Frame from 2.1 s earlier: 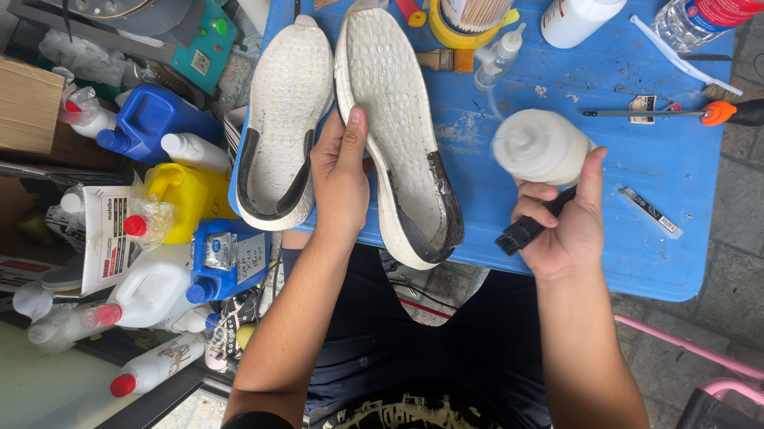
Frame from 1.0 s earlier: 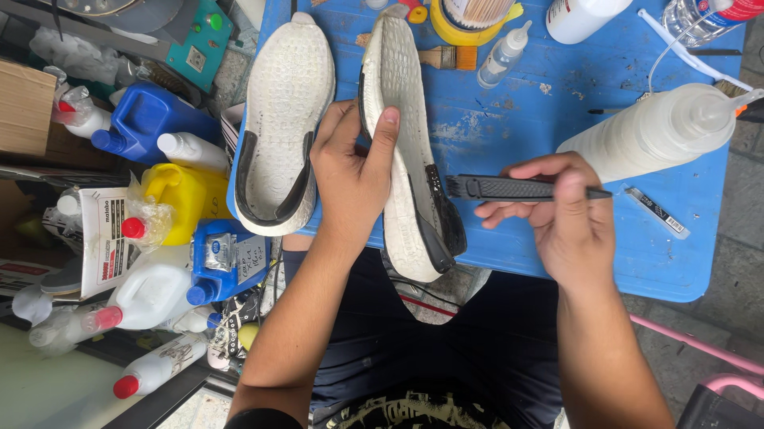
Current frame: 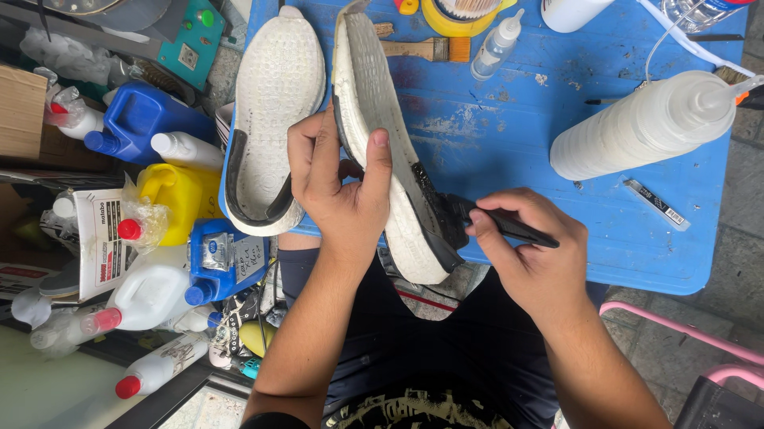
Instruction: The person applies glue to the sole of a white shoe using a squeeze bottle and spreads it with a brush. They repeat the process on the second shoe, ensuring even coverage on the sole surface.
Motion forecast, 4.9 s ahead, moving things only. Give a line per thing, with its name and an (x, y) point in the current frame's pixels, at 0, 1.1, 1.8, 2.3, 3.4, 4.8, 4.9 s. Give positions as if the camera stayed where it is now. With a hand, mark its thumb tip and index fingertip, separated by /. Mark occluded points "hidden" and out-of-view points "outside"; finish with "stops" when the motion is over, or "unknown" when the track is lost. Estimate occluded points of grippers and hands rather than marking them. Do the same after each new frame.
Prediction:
white shoe sole with black heel trim: (386, 143) (363, 136) (348, 134) (337, 128) (343, 138) (374, 100) (376, 100)
black brush: (495, 220) (494, 218) (492, 223) (496, 207) (492, 212) (457, 190) (456, 198)
left hand: (380, 132)/(342, 101) (357, 132)/(311, 102) (342, 147)/(299, 120) (351, 165)/(301, 134) (370, 178)/(312, 149) (363, 148)/(317, 84) (367, 146)/(321, 83)
right hand: (473, 215)/(479, 205) (469, 214)/(477, 201) (467, 219)/(472, 208) (472, 201)/(479, 190) (468, 206)/(474, 195) (456, 199)/(462, 183) (453, 212)/(460, 193)

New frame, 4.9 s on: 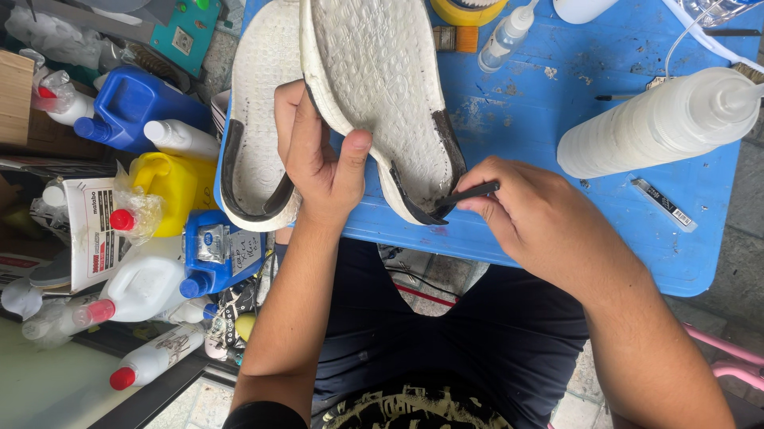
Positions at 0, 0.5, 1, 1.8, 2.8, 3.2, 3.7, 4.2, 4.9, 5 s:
white shoe sole with black heel trim: (384, 89) (395, 91) (398, 92) (382, 90) (382, 90) (378, 90) (367, 99) (363, 152) (354, 191) (358, 192)
black brush: (466, 194) (463, 192) (467, 193) (466, 190) (460, 193) (472, 185) (485, 185) (483, 192) (497, 223) (488, 224)
left hand: (374, 138)/(326, 70) (379, 134)/(341, 67) (385, 125)/(345, 63) (376, 138)/(327, 79) (377, 137)/(328, 77) (372, 131)/(325, 75) (348, 151)/(312, 121) (345, 198)/(298, 169) (376, 241)/(308, 201) (380, 244)/(282, 189)
right hand: (462, 209)/(469, 189) (469, 198)/(468, 185) (469, 200)/(472, 186) (470, 196)/(469, 182) (473, 190)/(458, 182) (477, 190)/(476, 177) (479, 188)/(490, 177) (488, 194)/(497, 184) (509, 217)/(503, 205) (493, 214)/(486, 199)

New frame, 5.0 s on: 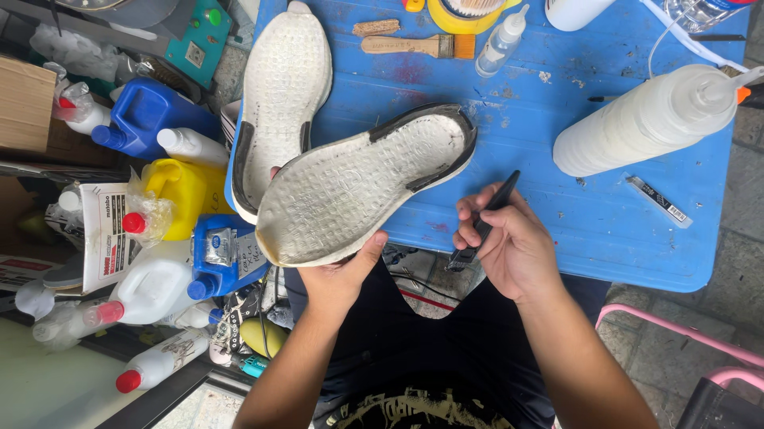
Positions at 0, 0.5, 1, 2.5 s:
white shoe sole with black heel trim: (362, 187) (398, 213) (417, 243) (411, 253)
black brush: (486, 219) (477, 194) (483, 191) (620, 182)
left hand: (382, 237)/(289, 183) (441, 310)/(318, 220) (357, 189)/(417, 180) (356, 172)/(409, 169)
right hand: (491, 210)/(484, 195) (465, 191)/(460, 149) (464, 207)/(454, 161) (641, 153)/(623, 112)

